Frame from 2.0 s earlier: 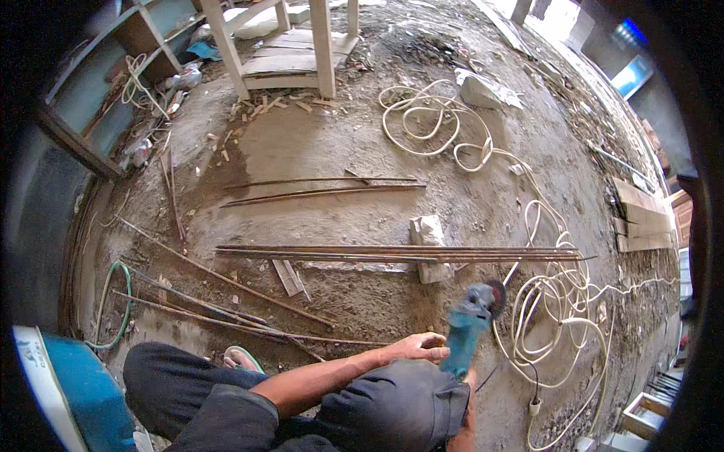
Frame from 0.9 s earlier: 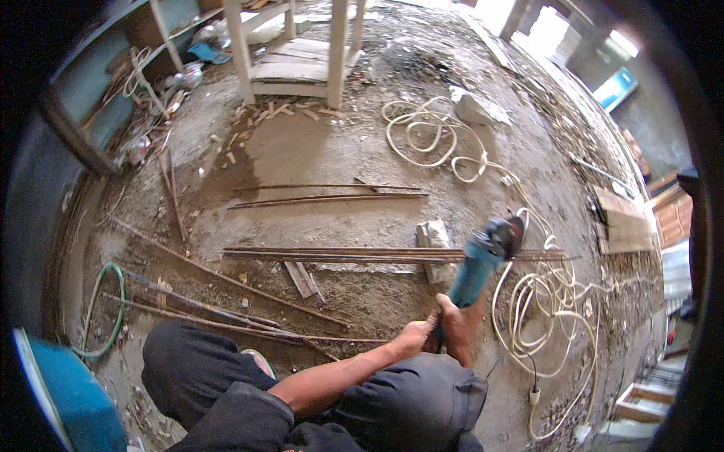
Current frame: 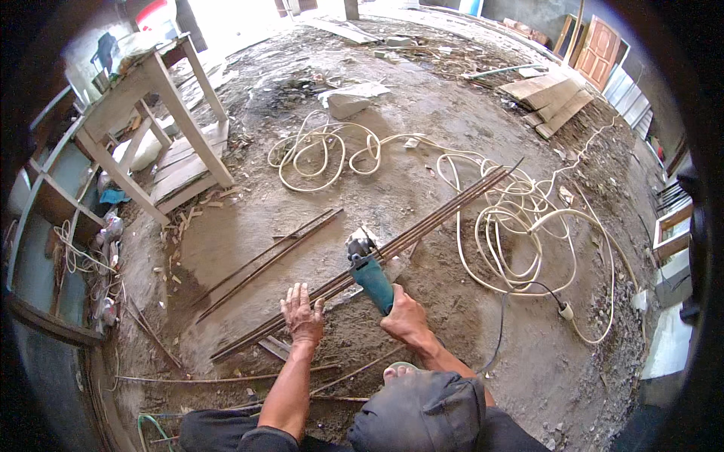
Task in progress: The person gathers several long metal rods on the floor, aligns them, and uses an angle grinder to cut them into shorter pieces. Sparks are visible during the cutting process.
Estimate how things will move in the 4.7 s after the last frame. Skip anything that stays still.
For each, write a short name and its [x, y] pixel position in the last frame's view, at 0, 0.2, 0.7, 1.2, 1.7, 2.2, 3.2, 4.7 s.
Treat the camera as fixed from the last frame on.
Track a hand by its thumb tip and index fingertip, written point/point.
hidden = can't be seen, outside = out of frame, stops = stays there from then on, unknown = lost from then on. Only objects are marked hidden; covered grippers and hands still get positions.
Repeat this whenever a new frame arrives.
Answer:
teal angle grinder: [371, 277] [373, 280] [376, 278] [377, 279] [377, 280] [385, 285] [408, 295] [532, 279]
left hand: [321, 301]/[305, 287] [318, 303]/[308, 289] [316, 302]/[308, 291] [316, 303]/[309, 291] [318, 303]/[311, 291] [322, 302]/[314, 291] [324, 300]/[316, 291] [293, 305]/[284, 299]
right hand: [389, 315]/[394, 292] [392, 316]/[397, 295] [393, 313]/[399, 295] [393, 314]/[398, 291] [393, 316]/[400, 295] [396, 321]/[406, 297] [413, 335]/[425, 307] [500, 325]/[522, 311]

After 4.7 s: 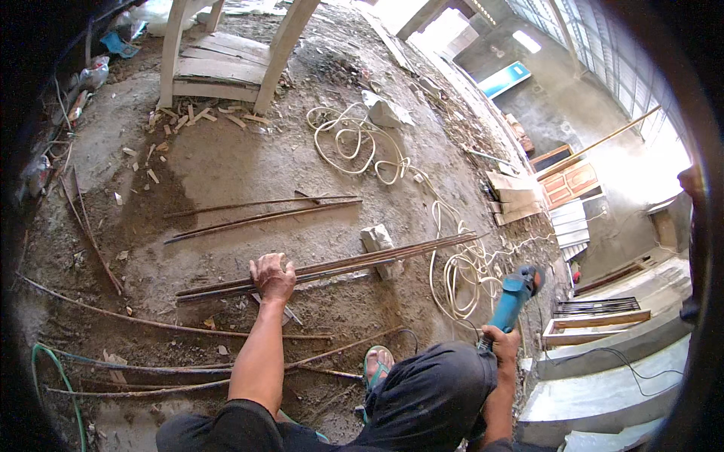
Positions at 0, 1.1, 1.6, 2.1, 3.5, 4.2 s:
teal angle grinder: [510, 305] [465, 315] [450, 300] [393, 262] [377, 264] [381, 260]
short thin metal rod: hidden [354, 277] [333, 313] stops
left hand: [291, 266]/[283, 256] [320, 281]/[320, 278] [313, 315]/[315, 313] [307, 262]/[299, 258] [302, 260]/[293, 265] [311, 255]/[301, 260]
right hand: [486, 327]/[495, 323] [449, 336]/[457, 328] [438, 323]/[445, 313] [394, 297]/[401, 279] [380, 298]/[388, 283] [385, 293]/[392, 279]

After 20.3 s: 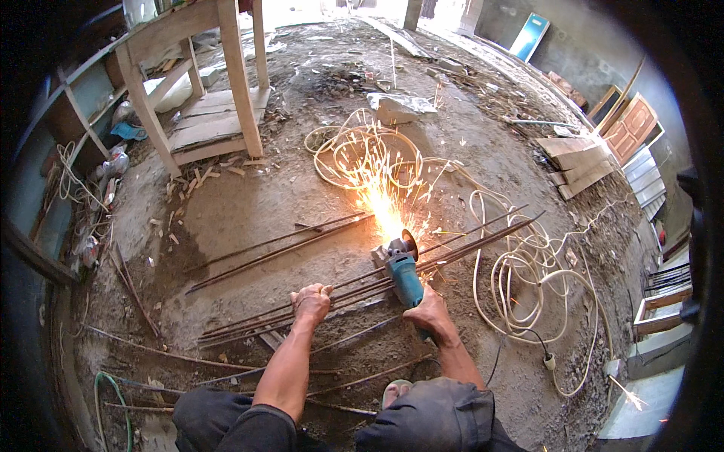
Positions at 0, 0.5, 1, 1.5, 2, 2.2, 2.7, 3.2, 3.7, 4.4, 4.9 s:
teal angle grinder: [405, 276] [404, 275] [405, 276] [484, 278] [484, 291] [483, 292] [475, 298] [439, 292] [441, 293] [392, 280] [391, 279]
long rusty metal rod: [376, 271] [375, 271] [374, 271] [369, 270] [326, 259] [323, 265] [334, 265] stops
left hand: [330, 288]/[324, 295] [329, 288]/[325, 294] [329, 287]/[324, 294] [322, 283]/[316, 289] [280, 277]/[276, 285] [278, 278]/[273, 279] [333, 294]/[327, 297] [332, 291]/[326, 298] [331, 286]/[324, 294] stops
right hand: [406, 314]/[421, 295] [406, 312]/[421, 292] [404, 313]/[421, 287] [466, 316]/[481, 295] [466, 331]/[480, 309] [465, 334]/[479, 307] [459, 336]/[473, 314] [434, 332]/[446, 311] [435, 332]/[448, 311] [400, 318]/[412, 300] [399, 318]/[412, 301]

